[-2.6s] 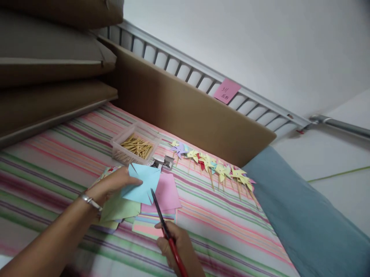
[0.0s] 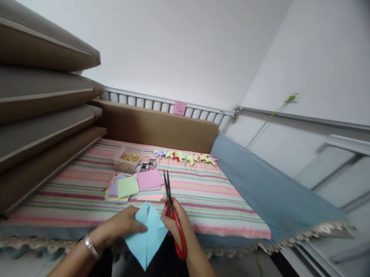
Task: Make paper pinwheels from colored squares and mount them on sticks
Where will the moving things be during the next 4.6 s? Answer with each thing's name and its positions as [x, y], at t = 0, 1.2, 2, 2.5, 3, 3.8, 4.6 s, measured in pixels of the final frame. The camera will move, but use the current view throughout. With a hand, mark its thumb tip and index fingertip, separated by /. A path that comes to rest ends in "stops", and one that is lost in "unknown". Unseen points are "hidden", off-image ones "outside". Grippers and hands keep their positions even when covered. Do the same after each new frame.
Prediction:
red-handled scissors: [172, 211] outside outside outside [186, 270] [183, 236] outside
light blue paper square: [147, 233] [127, 218] [124, 224] [123, 224] [126, 236] [152, 240] [123, 233]
right hand: [162, 211]/[160, 201] outside outside outside outside/[171, 257] [167, 239]/[171, 218] outside

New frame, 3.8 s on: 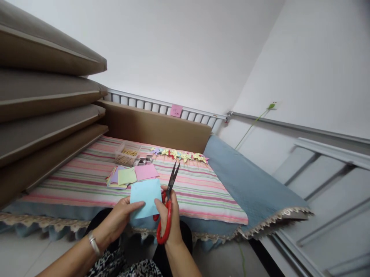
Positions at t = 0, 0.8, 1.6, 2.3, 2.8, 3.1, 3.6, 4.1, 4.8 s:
red-handled scissors: [168, 199] [148, 241] [149, 237] [148, 237] [158, 236] [161, 204] [159, 201] [153, 234] [152, 236]
light blue paper square: [146, 200] [126, 195] [129, 196] [129, 195] [123, 197] [135, 216] [138, 201] [127, 197] [129, 199]
left hand: [145, 202]/[149, 200] [128, 195]/[128, 193] [130, 195]/[132, 193] [130, 196]/[132, 194] [124, 197]/[126, 194] [135, 216]/[140, 211] [138, 198]/[143, 192] [130, 193]/[132, 191] [132, 196]/[133, 194]
right hand: [157, 199]/[160, 189] [139, 246]/[139, 244] [142, 244]/[140, 243] [141, 244]/[141, 246] [156, 249]/[149, 230] [150, 210]/[154, 195] [150, 201]/[155, 192] [144, 244]/[144, 235] [147, 246]/[144, 243]

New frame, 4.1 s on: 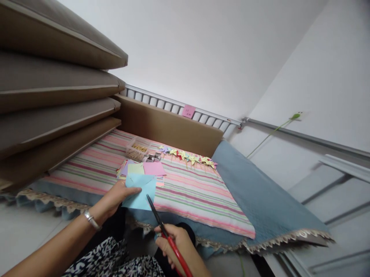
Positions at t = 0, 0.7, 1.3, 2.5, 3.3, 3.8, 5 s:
red-handled scissors: [165, 232] [164, 235] [165, 234] [162, 236] [162, 176] stops
light blue paper square: [140, 192] [142, 194] [143, 195] [132, 189] [114, 179] [105, 172] [140, 181]
left hand: [144, 188]/[144, 186] [145, 191]/[145, 189] [146, 192]/[147, 190] [133, 187]/[134, 185] [116, 177]/[118, 176] [106, 172]/[111, 171] [140, 180]/[142, 176]
right hand: [154, 239]/[153, 231] [157, 243]/[154, 238] [157, 243]/[155, 239] [164, 246]/[156, 235] [150, 173]/[151, 170] [108, 163]/[112, 164] [146, 189]/[139, 186]

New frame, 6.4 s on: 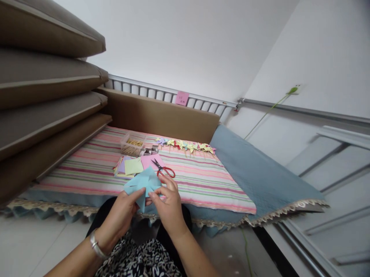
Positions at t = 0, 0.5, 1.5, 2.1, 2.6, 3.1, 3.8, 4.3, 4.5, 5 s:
light blue paper square: [144, 187] [143, 186] [152, 193] [145, 193] [147, 195] [148, 197] [148, 197] [147, 201] [150, 208] [152, 199]
left hand: [148, 187]/[151, 186] [147, 189]/[148, 188] [149, 194]/[152, 191] [145, 192]/[145, 189] [146, 194]/[147, 191] [149, 197]/[149, 195] [150, 198]/[151, 198] [148, 201]/[149, 201] [150, 208]/[151, 208] [151, 199]/[151, 199]
right hand: [151, 192]/[151, 197] [149, 192]/[149, 197] [155, 192]/[162, 175] [160, 199]/[159, 189] [160, 209]/[150, 201] [153, 200]/[152, 207] [152, 198]/[156, 205] [160, 198]/[164, 181] [154, 209]/[152, 186] [154, 199]/[156, 184]

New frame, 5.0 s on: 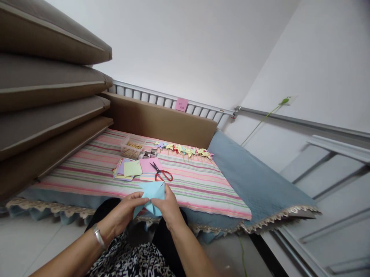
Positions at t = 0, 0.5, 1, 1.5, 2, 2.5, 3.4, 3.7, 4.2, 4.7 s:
left hand: [149, 198]/[149, 198] [143, 195]/[143, 196] [141, 198]/[141, 198] [147, 201]/[143, 203] [149, 200]/[143, 204] [145, 200]/[142, 203] [149, 190]/[148, 182] [151, 199]/[151, 200] [143, 195]/[142, 195] [145, 200]/[144, 201]
right hand: [152, 199]/[154, 184] [153, 197]/[157, 183] [155, 207]/[148, 207] [150, 201]/[149, 206] [149, 200]/[151, 206] [152, 201]/[153, 200] [155, 201]/[157, 180] [151, 199]/[156, 179] [159, 200]/[158, 188] [156, 209]/[150, 210]

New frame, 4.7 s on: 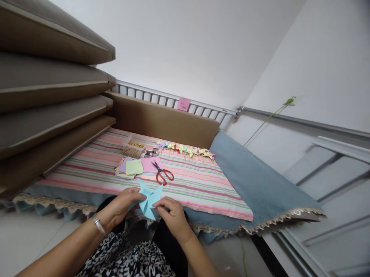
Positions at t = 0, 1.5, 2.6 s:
light blue paper square: [149, 199] [151, 197] [133, 184]
left hand: [146, 198]/[146, 199] [153, 200]/[148, 200] [135, 183]/[135, 183]
right hand: [156, 207]/[151, 208] [154, 199]/[152, 203] [154, 200]/[155, 201]

